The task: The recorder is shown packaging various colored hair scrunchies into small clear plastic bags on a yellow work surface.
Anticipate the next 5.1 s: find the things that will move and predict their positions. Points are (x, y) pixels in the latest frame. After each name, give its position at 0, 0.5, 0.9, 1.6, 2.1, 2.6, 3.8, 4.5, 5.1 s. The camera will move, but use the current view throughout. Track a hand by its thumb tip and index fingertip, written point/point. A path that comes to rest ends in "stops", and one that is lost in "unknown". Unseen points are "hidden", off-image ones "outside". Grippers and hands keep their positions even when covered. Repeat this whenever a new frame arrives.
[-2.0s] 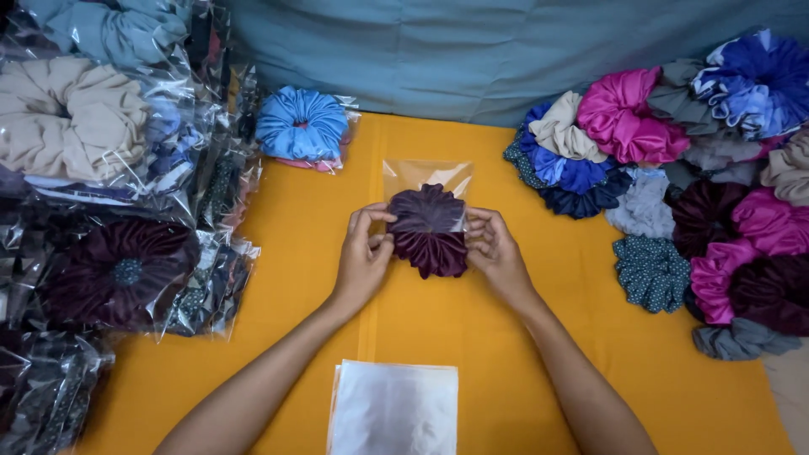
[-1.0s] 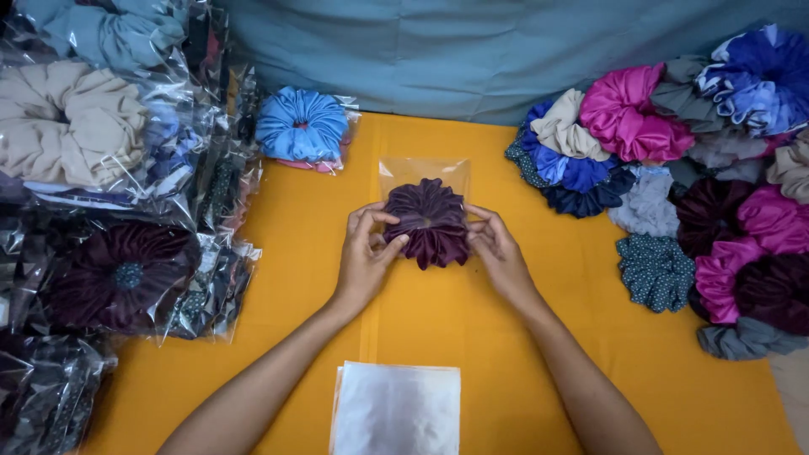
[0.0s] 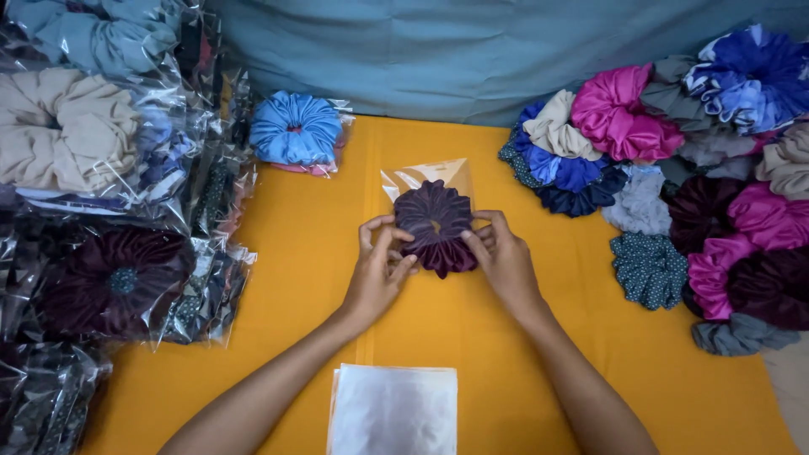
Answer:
maroon satin scrunchie: (435, 227) (434, 228) (436, 226) (434, 219) (431, 216) (432, 217) (424, 203) (429, 201) (433, 202)
left hand: (412, 257)/(409, 242) (411, 259)/(408, 239) (414, 262)/(411, 242) (410, 266)/(413, 242) (422, 272)/(413, 260) (437, 313)/(433, 276) (426, 316)/(432, 280) (445, 207)/(451, 190) (449, 206)/(452, 175)
right hand: (463, 237)/(473, 216) (472, 251)/(481, 218) (471, 245)/(482, 224) (426, 257)/(428, 219) (427, 257)/(419, 212) (427, 248)/(421, 205) (422, 223)/(397, 192) (417, 235)/(404, 204) (420, 255)/(428, 224)

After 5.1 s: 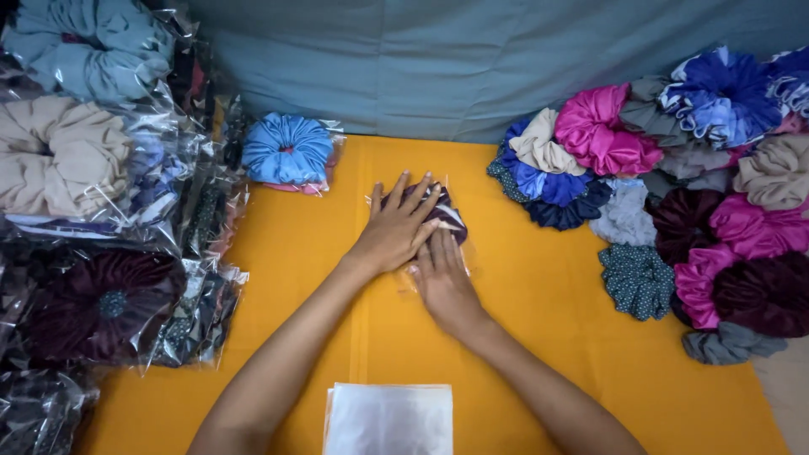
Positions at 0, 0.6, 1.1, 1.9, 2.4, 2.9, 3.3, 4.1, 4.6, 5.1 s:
left hand: (438, 222)/(441, 191) (462, 225)/(456, 199) (467, 267)/(480, 224) (451, 339)/(435, 295) (450, 338)/(434, 296) (456, 315)/(438, 328) (446, 223)/(441, 193) (444, 232)/(454, 207) (446, 241)/(457, 212) (447, 243)/(458, 214)
right hand: (413, 269)/(420, 239) (415, 273)/(419, 246) (418, 289)/(417, 261) (411, 270)/(410, 230) (404, 260)/(405, 223) (409, 260)/(404, 221) (413, 270)/(412, 238) (421, 276)/(415, 255) (475, 267)/(470, 258) (474, 242)/(475, 240)

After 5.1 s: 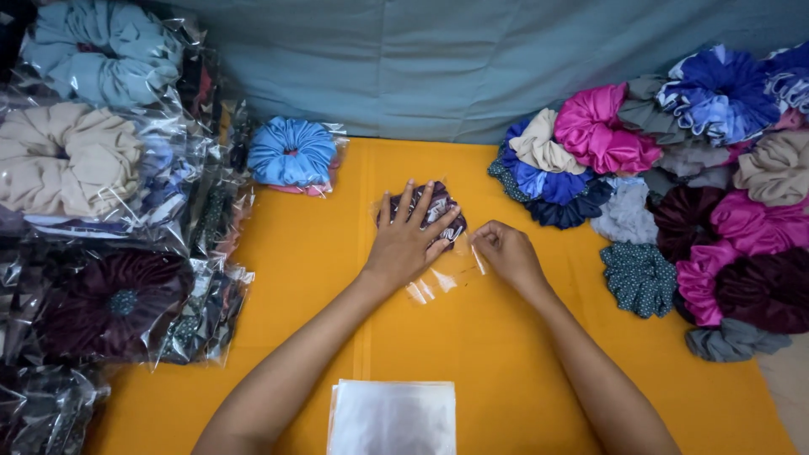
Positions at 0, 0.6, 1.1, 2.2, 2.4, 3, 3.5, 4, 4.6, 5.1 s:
maroon satin scrunchie: (421, 216) (429, 221) (428, 224) (430, 224) (430, 225) (433, 224) (438, 223) (440, 223) (437, 223) (431, 214)
clear plastic bag: (426, 234) (432, 239) (431, 239) (430, 232) (430, 230) (433, 225) (438, 224) (440, 224) (437, 223) (431, 214)
left hand: (448, 242)/(458, 213) (450, 257)/(463, 225) (446, 258)/(464, 227) (433, 269)/(432, 260) (417, 273)/(411, 267) (397, 264)/(399, 257) (400, 254)/(401, 252) (395, 254)/(406, 249) (398, 260)/(404, 230) (399, 221)/(397, 213)
right hand: (475, 241)/(476, 239) (482, 258)/(483, 252) (487, 274)/(471, 269) (474, 255)/(473, 248) (475, 253)/(475, 246) (475, 250)/(476, 243) (483, 249)/(492, 239) (484, 249)/(472, 239) (469, 267)/(468, 231) (473, 230)/(469, 213)

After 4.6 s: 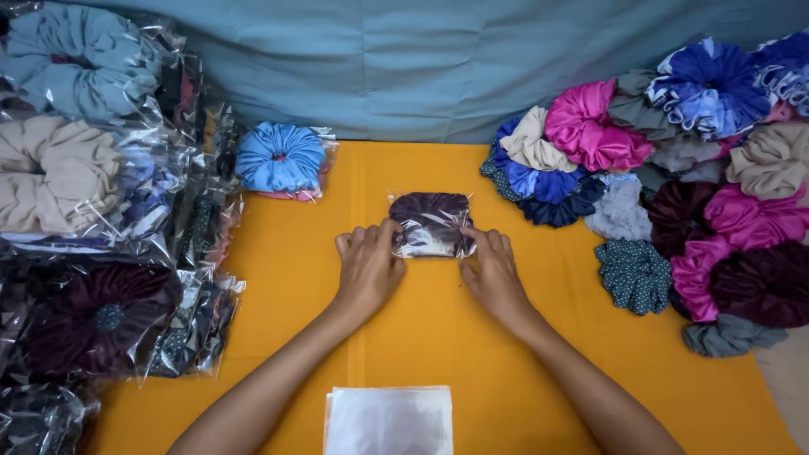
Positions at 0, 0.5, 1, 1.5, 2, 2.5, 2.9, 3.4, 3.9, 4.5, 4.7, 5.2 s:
maroon satin scrunchie: (431, 225) (421, 217) (414, 245) (405, 247) (402, 248) (398, 247) (400, 248) (398, 250) (395, 247) (388, 244) (384, 242) (340, 214)
clear plastic bag: (431, 225) (421, 217) (414, 245) (405, 247) (402, 248) (398, 247) (400, 248) (398, 250) (395, 247) (388, 244) (384, 243) (340, 214)
left hand: (392, 262)/(398, 233) (392, 223)/(389, 216) (381, 222)/(368, 205) (417, 236)/(408, 204) (418, 241)/(406, 205) (418, 242)/(407, 208) (418, 241)/(407, 208) (416, 242)/(406, 209) (399, 238)/(400, 205) (377, 221)/(372, 219) (371, 218)/(367, 213) (324, 185)/(311, 181)
right hand: (464, 268)/(462, 232) (467, 231)/(462, 214) (453, 219)/(458, 203) (446, 219)/(443, 200) (444, 226)/(445, 203) (424, 252)/(421, 213) (423, 251)/(421, 214) (422, 252)/(420, 215) (423, 250)/(420, 213) (440, 250)/(430, 206) (437, 251)/(440, 199) (396, 223)/(409, 181)

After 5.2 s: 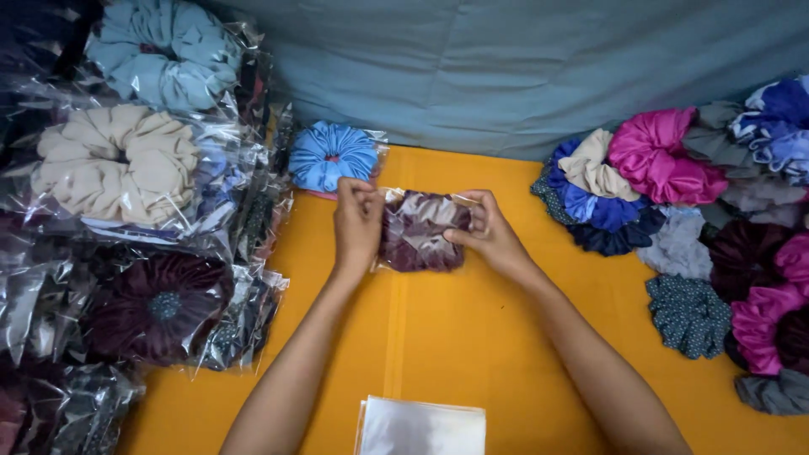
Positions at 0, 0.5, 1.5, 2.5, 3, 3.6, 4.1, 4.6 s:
maroon satin scrunchie: (423, 231) (351, 163) (320, 151) (355, 153) stops
clear plastic bag: (423, 231) (351, 163) (320, 155) (357, 154) stops
maroon satin scrunchie: (796, 341) (796, 341) (796, 341) (796, 341) (796, 341) (796, 341) (692, 182) (695, 193)
left hand: (379, 191)/(366, 186) (323, 169)/(317, 148) (347, 184)/(329, 152) (417, 204)/(416, 176) (470, 255)/(482, 234) (533, 245)/(543, 227) (597, 238)/(607, 225) (601, 242)/(609, 235)
right hand: (444, 235)/(460, 194) (373, 167)/(388, 132) (337, 145)/(361, 122) (499, 196)/(502, 172) (607, 232)/(610, 213) (612, 211)/(611, 198) (624, 200)/(691, 186) (652, 207)/(702, 186)

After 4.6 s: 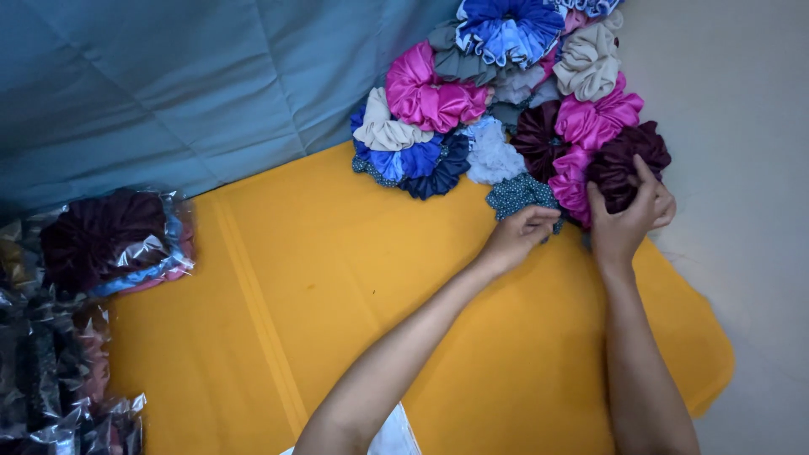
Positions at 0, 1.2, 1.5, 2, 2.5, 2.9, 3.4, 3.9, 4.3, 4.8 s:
maroon satin scrunchie: (628, 167) (430, 241) (430, 249) (440, 249) stops
left hand: (552, 224)/(560, 216) (418, 245)/(416, 233) (409, 252)/(396, 223) (444, 306)/(445, 268) (432, 291)/(443, 270) (427, 280)/(448, 274) (434, 289)/(449, 271) (432, 284)/(441, 277) stops
right hand: (594, 185)/(637, 159) (449, 282)/(426, 253) (453, 290)/(437, 254) (451, 300)/(450, 268) (457, 280)/(451, 268) (475, 271)/(460, 271) (464, 282)/(456, 282) (457, 289)/(465, 287) (481, 284)/(462, 280) (458, 288)/(458, 284)

